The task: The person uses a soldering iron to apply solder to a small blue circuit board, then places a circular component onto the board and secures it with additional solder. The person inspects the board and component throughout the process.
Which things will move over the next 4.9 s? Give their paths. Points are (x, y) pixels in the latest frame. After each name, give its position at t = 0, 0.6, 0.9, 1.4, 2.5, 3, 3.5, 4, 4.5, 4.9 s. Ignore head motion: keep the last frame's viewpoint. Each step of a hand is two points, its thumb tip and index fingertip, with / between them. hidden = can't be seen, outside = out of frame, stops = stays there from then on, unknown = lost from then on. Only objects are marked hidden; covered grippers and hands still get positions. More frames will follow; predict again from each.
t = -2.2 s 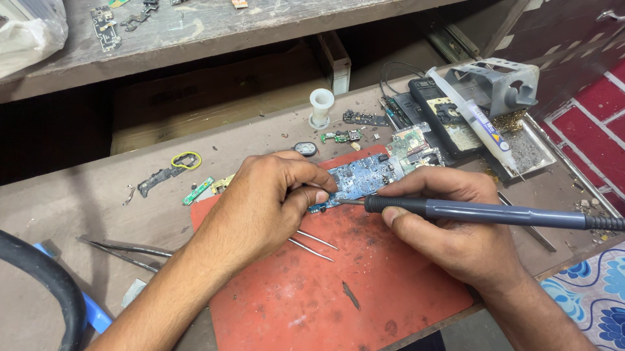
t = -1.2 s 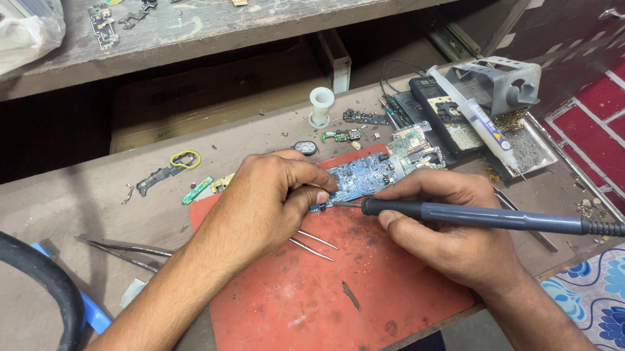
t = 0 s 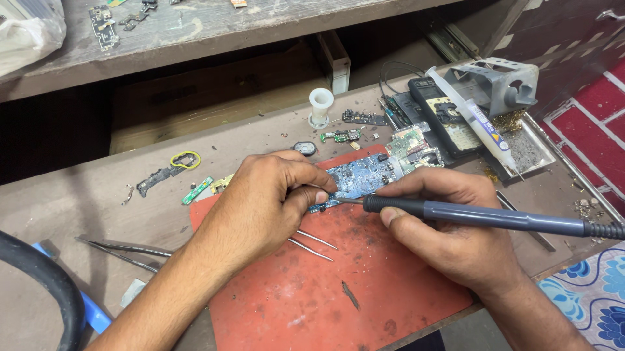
blue-grey soldering iron: (473, 214) (476, 214) (480, 209) (494, 194) (487, 206) (472, 205) (472, 201) (468, 203) (473, 200) (487, 201)
small round black speaker component: (305, 148) (305, 148) (305, 148) (305, 148) (313, 145) (366, 188) (355, 178) (368, 194) (369, 188) (368, 182)
left hand: (318, 196)/(332, 188) (318, 197)/(332, 187) (314, 191)/(332, 180) (318, 183)/(327, 171) (309, 151)/(304, 147) (360, 194)/(360, 184) (347, 179)/(356, 169) (360, 196)/(370, 180) (363, 189)/(364, 187) (361, 186)/(360, 180)
right hand: (390, 215)/(382, 200) (394, 212)/(386, 196) (402, 202)/(395, 189) (432, 169)/(424, 155) (428, 166)/(413, 144) (389, 197)/(398, 153) (399, 191)/(418, 143) (396, 193)/(416, 156) (393, 198)/(413, 149) (398, 196)/(422, 146)

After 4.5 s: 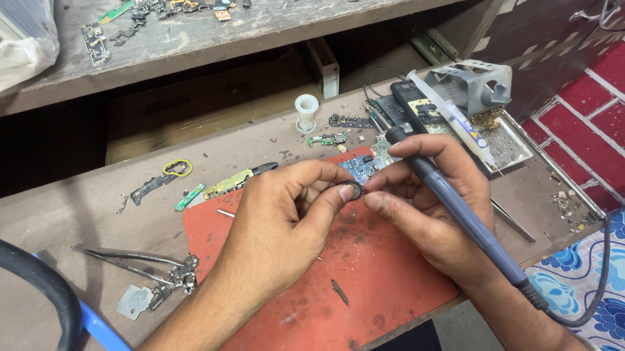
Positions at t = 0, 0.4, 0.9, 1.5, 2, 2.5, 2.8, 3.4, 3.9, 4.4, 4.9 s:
blue-grey soldering iron: (451, 200) (465, 200) (435, 213) (466, 193) (427, 194) (399, 198) (403, 205) (408, 213) (411, 238) (398, 252) (471, 207)
small blue circuit board: (355, 170) (355, 170) (355, 170) (355, 170) (333, 183) (333, 186) (338, 188) (346, 196) (343, 199) (337, 190) (340, 179)
small round black speaker component: (353, 191) (350, 185) (352, 192) (345, 190) (292, 163) (284, 164) (284, 164) (292, 168) (307, 173) (320, 158) hidden
left hand: (346, 192)/(348, 190) (343, 190)/(342, 184) (345, 196)/(343, 188) (333, 193)/(339, 185) (278, 163)/(293, 152) (281, 166)/(288, 153) (279, 167)/(288, 154) (297, 178)/(298, 160) (314, 180)/(313, 173) (320, 165)/(323, 156) (339, 216)/(314, 177)
right hand: (376, 200)/(393, 152) (381, 198)/(402, 149) (368, 198)/(400, 162) (393, 182)/(420, 139) (375, 177)/(376, 149) (365, 203)/(354, 161) (362, 216)/(364, 161) (358, 230)/(378, 166) (363, 235)/(381, 188) (369, 244)/(358, 208) (422, 188)/(437, 154)

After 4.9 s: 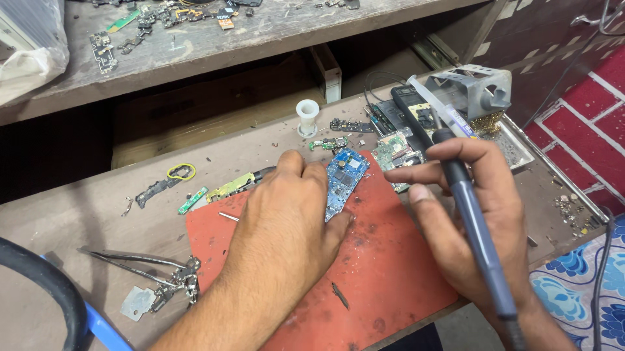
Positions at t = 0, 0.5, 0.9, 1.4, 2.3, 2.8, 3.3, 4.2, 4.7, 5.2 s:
blue-grey soldering iron: (470, 210) (478, 207) (479, 203) (504, 205) (491, 208) (484, 210) (481, 210) stops
small blue circuit board: (340, 182) (333, 181) (326, 186) (334, 186) (351, 192) stops
small round black speaker component: hidden hidden hidden hidden (318, 166) (333, 178) (339, 183) (340, 179) (339, 179) (343, 183)
left hand: (340, 219)/(314, 180) (311, 214)/(308, 163) (306, 208)/(308, 167) (318, 208)/(321, 165) (325, 173)/(333, 157) (337, 187)/(339, 162) (337, 191)/(345, 168) (336, 187)/(345, 167) (335, 192)/(344, 169) (339, 193)/(348, 174)
right hand: (421, 192)/(435, 158) (432, 177)/(440, 152) (438, 175)/(439, 152) (468, 163)/(428, 143) (425, 183)/(410, 160) (418, 185)/(408, 161) (409, 192)/(409, 174) stops

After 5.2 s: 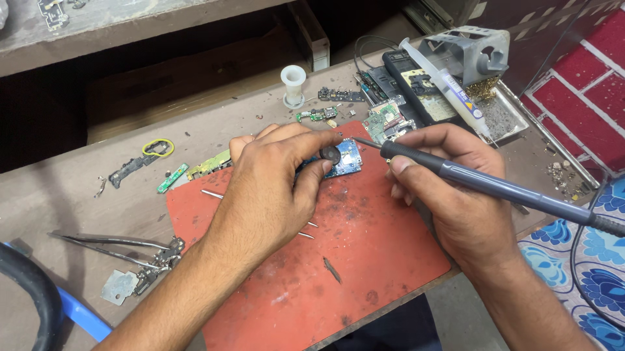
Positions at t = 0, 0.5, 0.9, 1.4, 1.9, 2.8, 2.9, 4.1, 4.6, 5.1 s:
blue-grey soldering iron: (473, 178) (477, 176) (481, 166) (479, 169) (479, 170) (479, 168) (479, 168) (476, 178) stops
right hand: (400, 164)/(399, 145) (402, 171)/(398, 148) (406, 162)/(401, 151) (404, 164)/(398, 150) (404, 164)/(398, 149) (406, 161)/(401, 148) (406, 161)/(400, 147) (394, 177)/(390, 170) stops

